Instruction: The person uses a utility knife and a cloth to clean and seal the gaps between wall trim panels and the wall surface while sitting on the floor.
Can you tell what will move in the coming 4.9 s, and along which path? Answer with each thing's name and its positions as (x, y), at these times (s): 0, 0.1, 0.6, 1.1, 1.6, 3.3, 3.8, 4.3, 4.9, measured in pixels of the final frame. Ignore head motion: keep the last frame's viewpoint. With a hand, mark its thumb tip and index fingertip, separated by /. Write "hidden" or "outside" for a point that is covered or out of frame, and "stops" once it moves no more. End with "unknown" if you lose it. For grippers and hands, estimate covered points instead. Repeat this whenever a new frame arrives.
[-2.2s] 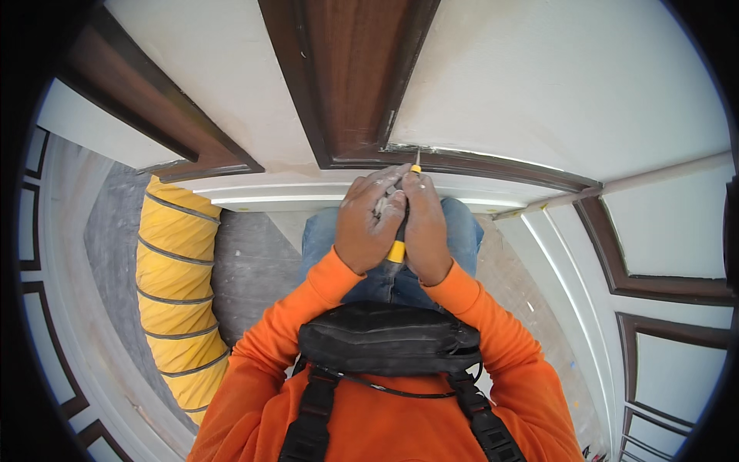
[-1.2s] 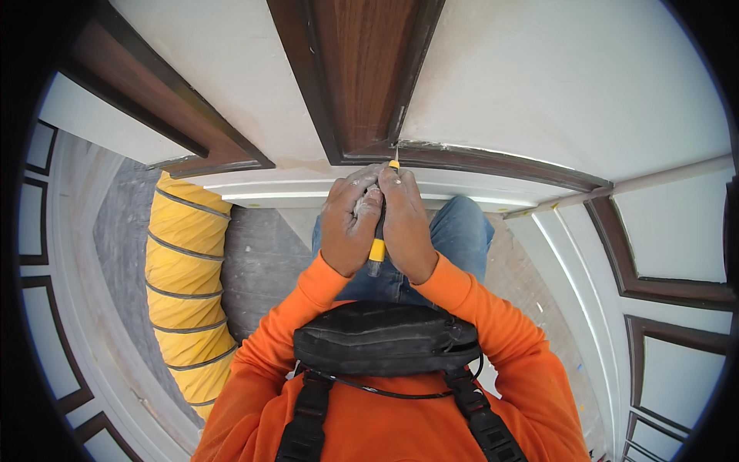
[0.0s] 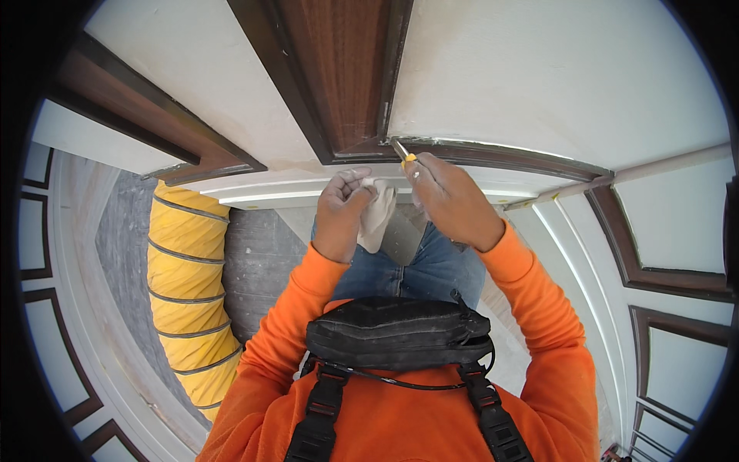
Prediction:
yellow and black utility knife: (425, 185) (424, 174) (423, 189) (452, 203) (425, 165) stops
off-white cloth: (376, 214) (373, 205) (367, 187) (387, 172) (400, 187) stops
left hand: (366, 186)/(366, 172) (362, 178)/(362, 170) (346, 169)/(349, 159) (384, 159)/(377, 154) (387, 174)/(384, 164) stops
right hand: (410, 176)/(412, 182) (408, 174)/(415, 170) (412, 189)/(421, 179) (439, 214)/(443, 207) (415, 179)/(423, 148) (425, 171)/(425, 145) stops

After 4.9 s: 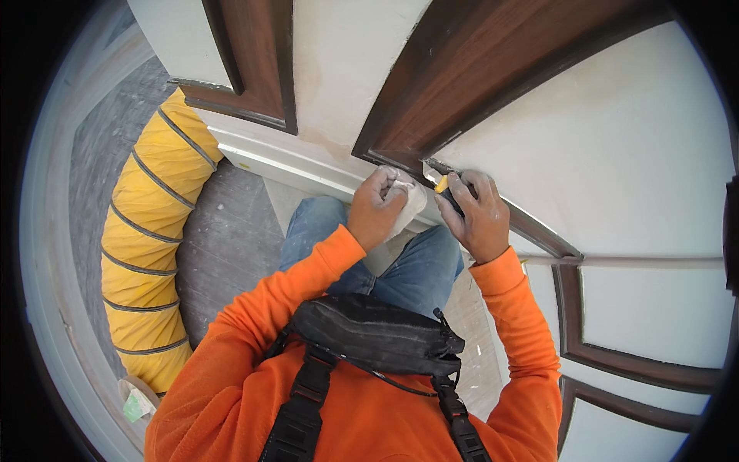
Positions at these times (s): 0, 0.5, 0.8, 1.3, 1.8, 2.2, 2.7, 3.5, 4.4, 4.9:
yellow and black utility knife: (449, 195) (450, 195) (445, 198) (466, 179) (470, 204) (487, 253) (465, 287) (445, 298) (448, 239) (446, 235)
off-white cloth: (409, 202) (409, 204) (404, 200) (395, 183) (419, 132) (391, 188) (420, 192) (377, 226) (357, 232) (356, 235)
left hand: (402, 188)/(407, 182) (404, 189)/(408, 183) (398, 181)/(402, 176) (386, 162)/(389, 158) (412, 126)/(414, 113) (393, 191)/(393, 188) (416, 169)/(422, 163) (356, 229)/(340, 230) (352, 218)/(349, 218) (355, 217)/(352, 216)
right hand: (442, 200)/(452, 178) (441, 199)/(452, 178) (438, 200)/(449, 180) (457, 182)/(470, 166) (458, 206)/(475, 188) (477, 250)/(492, 239) (456, 283)/(463, 278) (449, 287)/(445, 286) (457, 201)/(442, 201) (459, 191)/(442, 192)

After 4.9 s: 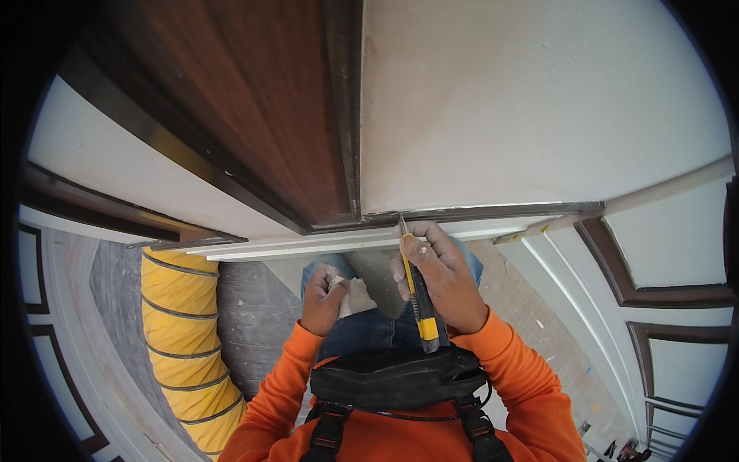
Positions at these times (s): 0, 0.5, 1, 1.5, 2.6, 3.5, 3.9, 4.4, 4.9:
yellow and black utility knife: (418, 289) (455, 284) (436, 289) (436, 287) (448, 286) (442, 289) (457, 287) (435, 289) (459, 282)
off-white cloth: (352, 297) (355, 296) (354, 297) (354, 297) (352, 278) (351, 273) (359, 247) (370, 243) (384, 241)
left hand: (344, 281)/(340, 281) (342, 278)/(339, 278) (343, 279)/(339, 277) (342, 278)/(339, 276) (328, 261)/(339, 259) (315, 256)/(326, 247) (340, 258)/(338, 247) (366, 241)/(360, 229) (379, 236)/(379, 216)
right hand: (410, 236)/(397, 240) (455, 231)/(442, 233) (427, 236)/(417, 236) (427, 234)/(420, 237) (443, 233)/(434, 235) (436, 235)/(430, 238) (452, 234)/(445, 238) (436, 236)/(431, 238) (459, 232)/(452, 235)

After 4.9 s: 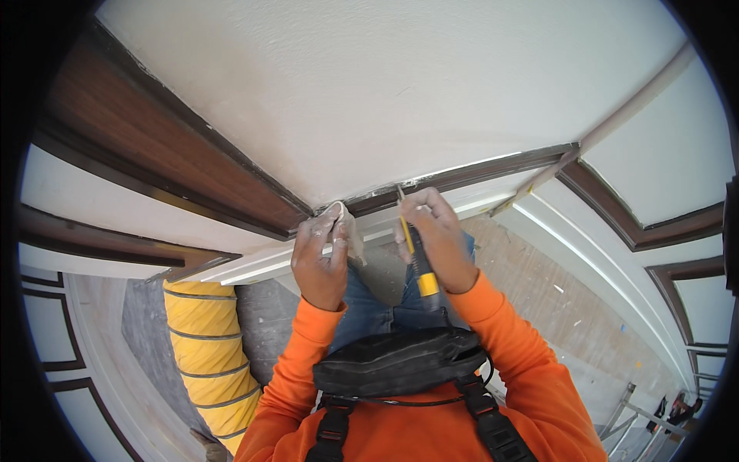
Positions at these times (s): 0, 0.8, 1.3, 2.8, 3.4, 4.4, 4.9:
yellow and black utility knife: (419, 254) (394, 262) (381, 268) (405, 261) (505, 284) (516, 292) (537, 306)
off-white cloth: (345, 230) (351, 224) (345, 225) (345, 228) (487, 188) (450, 178) (483, 272)
left hand: (340, 227)/(335, 209) (350, 227)/(344, 202) (342, 230)/(335, 205) (341, 230)/(339, 204) (493, 193)/(498, 178) (454, 182)/(447, 179) (470, 269)/(470, 262)
right hand: (406, 205)/(404, 211) (382, 211)/(382, 217) (366, 221)/(366, 226) (392, 211)/(389, 217) (520, 241)/(506, 240) (535, 259)/(517, 256) (563, 286)/(548, 278)

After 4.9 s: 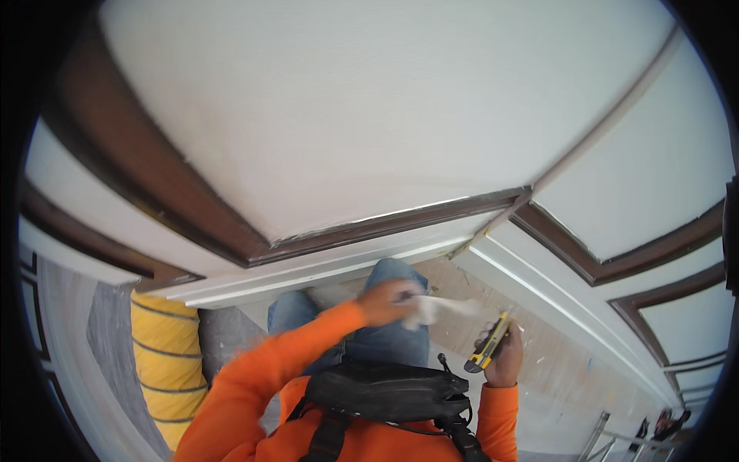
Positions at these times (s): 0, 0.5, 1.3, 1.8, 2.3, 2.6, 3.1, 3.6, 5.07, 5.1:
yellow and black utility knife: (488, 342) (462, 297) (386, 209) (390, 208) (463, 193) (516, 181) (402, 209) (386, 210) (454, 317) (457, 316)
off-white cloth: (432, 310) (283, 316) (277, 326) stops
left hand: (418, 306)/(419, 300) (242, 303)/(248, 302) (303, 325)/(305, 328) (303, 325)/(305, 327) (301, 324)/(303, 326) (302, 324)/(304, 326) (303, 325)/(304, 325) (302, 325)/(304, 327) (301, 341)/(292, 334) (301, 342)/(292, 334)
right hand: (515, 321)/(499, 314) (477, 277)/(464, 271) (405, 206)/(368, 204) (413, 207)/(378, 204) (490, 194)/(454, 187) (535, 185)/(509, 178) (419, 210)/(389, 203) (411, 208)/(375, 206) (466, 296)/(449, 299) (468, 295)/(452, 298)

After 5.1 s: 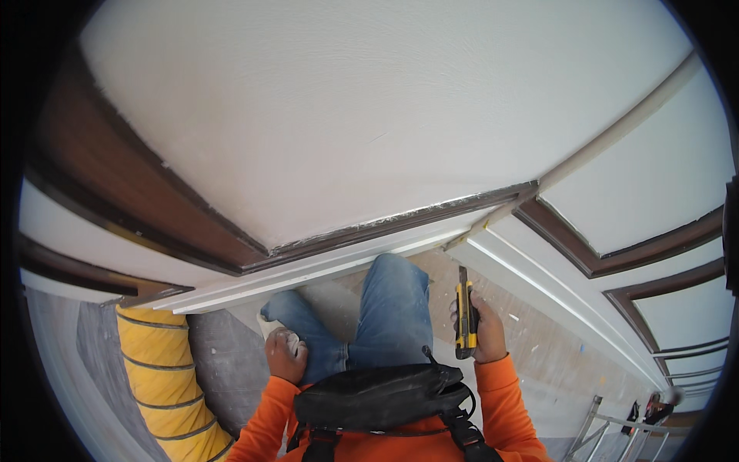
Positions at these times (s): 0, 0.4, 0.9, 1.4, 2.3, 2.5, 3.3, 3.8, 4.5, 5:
yellow and black utility knife: (465, 314) (479, 287) (494, 250) (489, 251) (478, 255) (480, 256) (480, 254) (464, 259) (470, 256) (465, 260)
right hand: (476, 293)/(460, 296) (490, 258)/(481, 246) (499, 216)/(489, 203) (492, 219)/(483, 203) (480, 222)/(469, 207) (479, 222)/(468, 207) (478, 221)/(468, 204) (470, 224)/(460, 209) (474, 221)/(464, 207) (467, 225)/(459, 207)

